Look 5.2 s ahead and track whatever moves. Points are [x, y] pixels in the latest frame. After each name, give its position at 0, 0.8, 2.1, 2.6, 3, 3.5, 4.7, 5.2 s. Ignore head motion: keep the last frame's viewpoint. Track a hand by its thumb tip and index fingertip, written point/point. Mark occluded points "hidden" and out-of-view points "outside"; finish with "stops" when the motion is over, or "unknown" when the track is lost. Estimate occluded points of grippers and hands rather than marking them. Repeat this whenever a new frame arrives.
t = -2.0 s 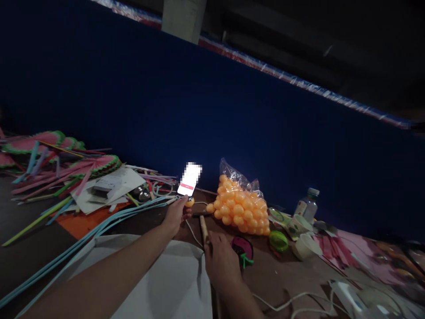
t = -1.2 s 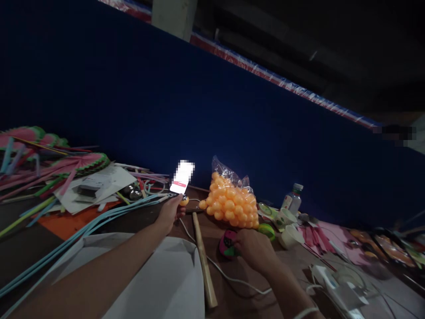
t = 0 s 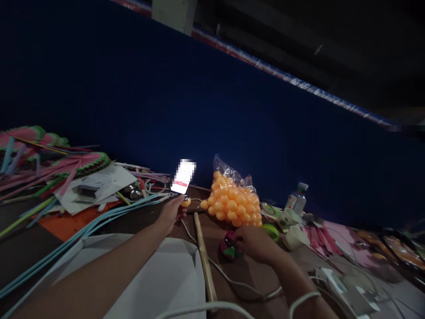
right hand: [241, 241]/[238, 246] [199, 194]/[200, 195] [191, 202]/[193, 202] stops

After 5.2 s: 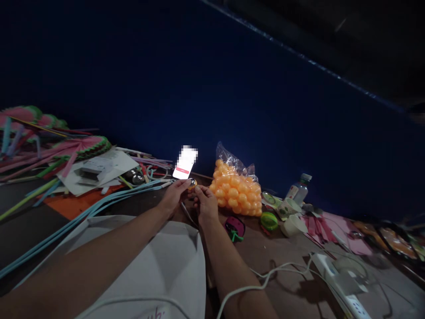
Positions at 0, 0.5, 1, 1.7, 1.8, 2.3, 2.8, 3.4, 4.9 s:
wooden-handled hammer: [203, 236] [203, 236] [203, 236] [203, 230] [204, 229] [211, 218] [204, 215] stops
left hand: [193, 181]/[193, 183] [193, 182]/[193, 184] [194, 182]/[194, 184] [184, 181]/[186, 181] [183, 180]/[186, 181] [182, 180]/[184, 180] [183, 180]/[183, 181] stops
right hand: [196, 187]/[196, 188] [195, 187]/[196, 187] [196, 187]/[197, 189] [197, 220]/[203, 216] [198, 217]/[202, 217] [204, 205]/[207, 196] [202, 210]/[203, 197] stops

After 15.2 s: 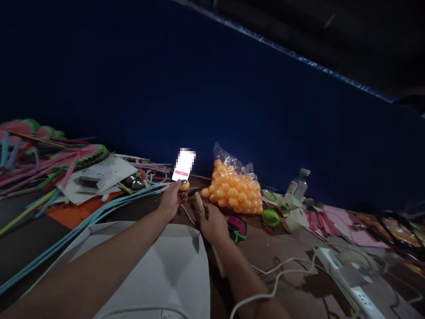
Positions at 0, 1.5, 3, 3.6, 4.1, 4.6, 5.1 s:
right hand: [203, 214]/[203, 207] [236, 224]/[232, 226] [235, 226]/[232, 227] [235, 227]/[233, 227] [235, 227]/[232, 228] [241, 229]/[239, 233] [233, 200]/[235, 204]

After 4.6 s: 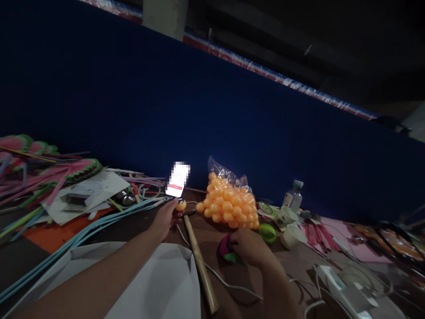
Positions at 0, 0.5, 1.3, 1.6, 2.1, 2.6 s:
right hand: [236, 247]/[234, 251] [227, 215]/[229, 219] unknown

